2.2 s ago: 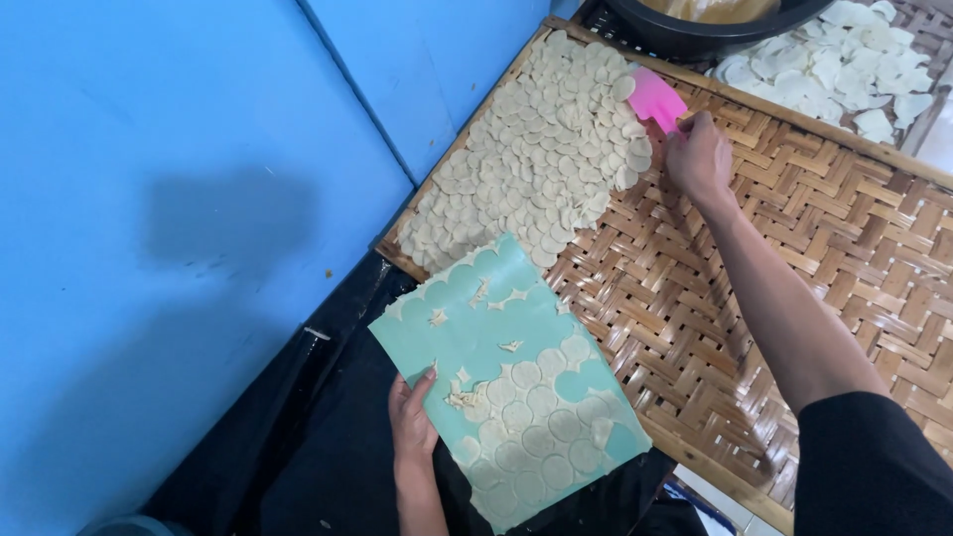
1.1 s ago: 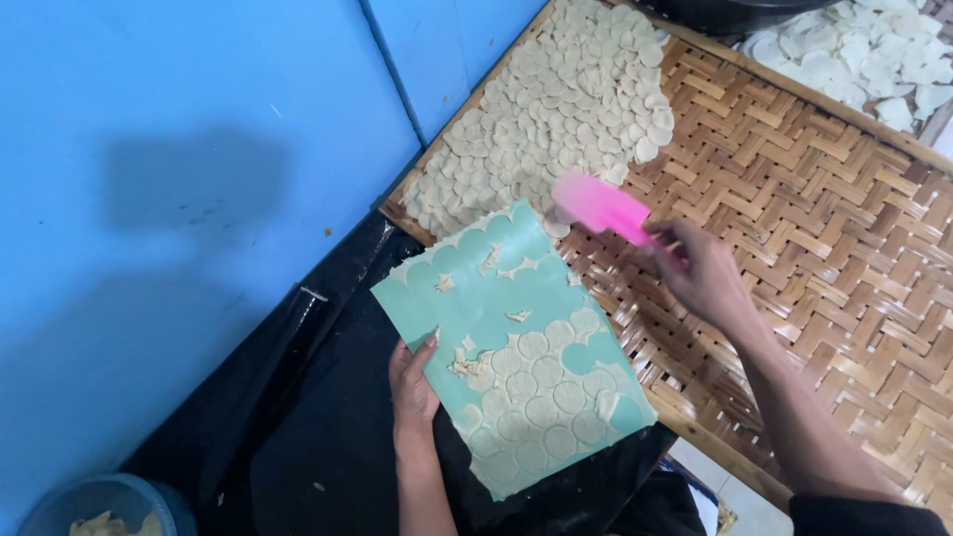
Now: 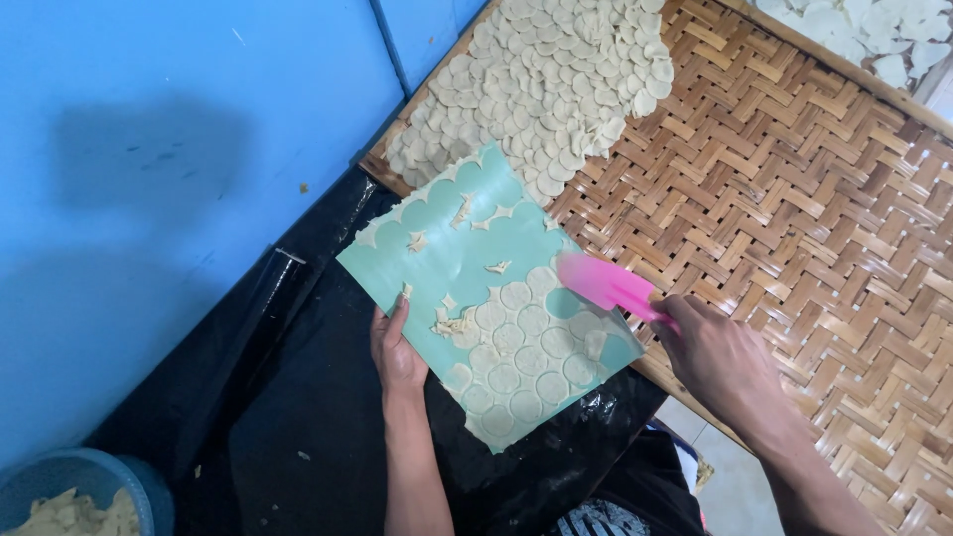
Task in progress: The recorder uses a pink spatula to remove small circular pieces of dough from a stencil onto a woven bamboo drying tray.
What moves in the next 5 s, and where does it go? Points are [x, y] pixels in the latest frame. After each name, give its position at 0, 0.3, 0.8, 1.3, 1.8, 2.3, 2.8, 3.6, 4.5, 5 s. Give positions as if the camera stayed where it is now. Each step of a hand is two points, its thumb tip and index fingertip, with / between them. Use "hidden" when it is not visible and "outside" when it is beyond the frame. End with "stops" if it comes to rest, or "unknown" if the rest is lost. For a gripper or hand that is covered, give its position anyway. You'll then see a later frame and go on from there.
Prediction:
pink spatula: [615, 287] [624, 306] [643, 293] [612, 289] [581, 298] [508, 275] [471, 284] [707, 19] [698, 44] [631, 270]
round dough piece: [542, 280] [542, 280] [542, 280] [542, 280] [531, 281] [453, 265] [417, 276] outside outside outside
right hand: [655, 323]/[664, 311] [669, 339]/[675, 325] [689, 331]/[701, 321] [650, 328]/[665, 323] [628, 330]/[626, 321] [558, 312]/[554, 309] [518, 315]/[516, 310] [711, 55]/[725, 63] [718, 99]/[724, 90] [671, 311]/[681, 300]

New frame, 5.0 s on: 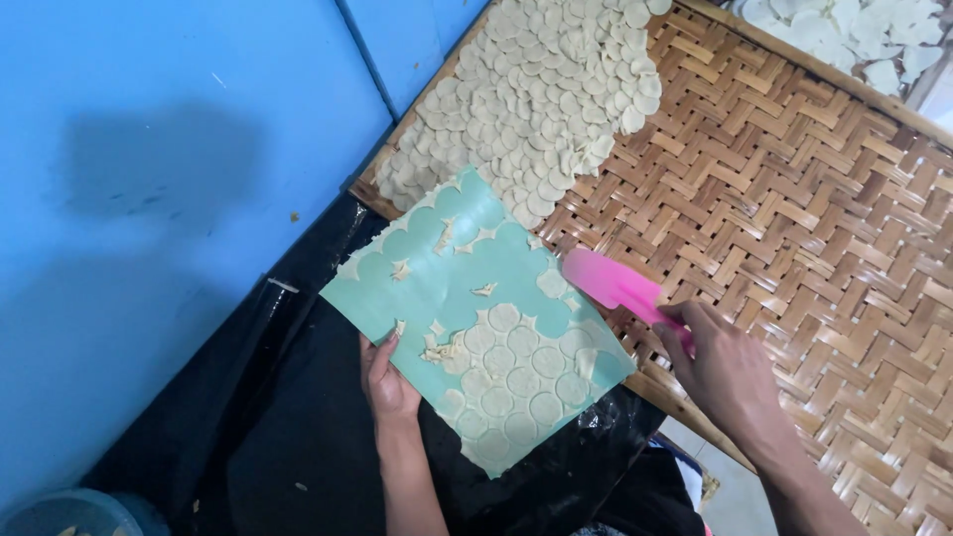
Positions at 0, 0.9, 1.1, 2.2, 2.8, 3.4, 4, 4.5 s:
pink spatula: [619, 286] [594, 304] [596, 288] [604, 269] [606, 292] [642, 197] [689, 39] [701, 28]
round dough piece: [552, 283] [544, 294] [549, 292] [549, 292] [550, 286] [600, 170] [651, 16] hidden
right hand: [660, 327]/[670, 315] [643, 339]/[643, 329] [641, 331]/[640, 327] [630, 316]/[647, 302] [637, 330]/[645, 314] [670, 248]/[673, 235] [695, 77]/[708, 67] [721, 78]/[732, 50]

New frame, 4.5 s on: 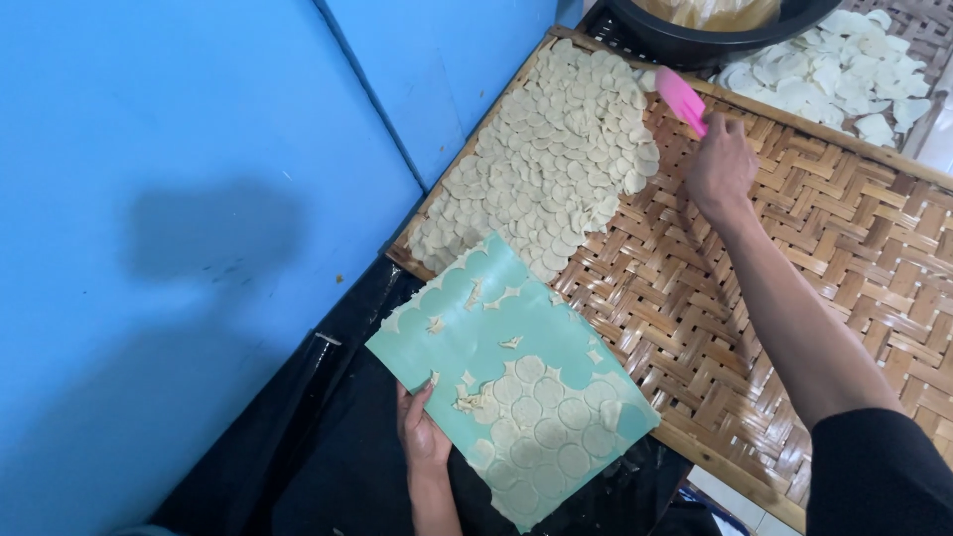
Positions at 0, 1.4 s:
pink spatula: [682, 101] [557, 350]
green stencil sheet: [511, 378] [482, 353]
left hand: [430, 385]/[416, 350] [408, 383]/[397, 351]
right hand: [706, 142]/[712, 117] [600, 376]/[600, 358]

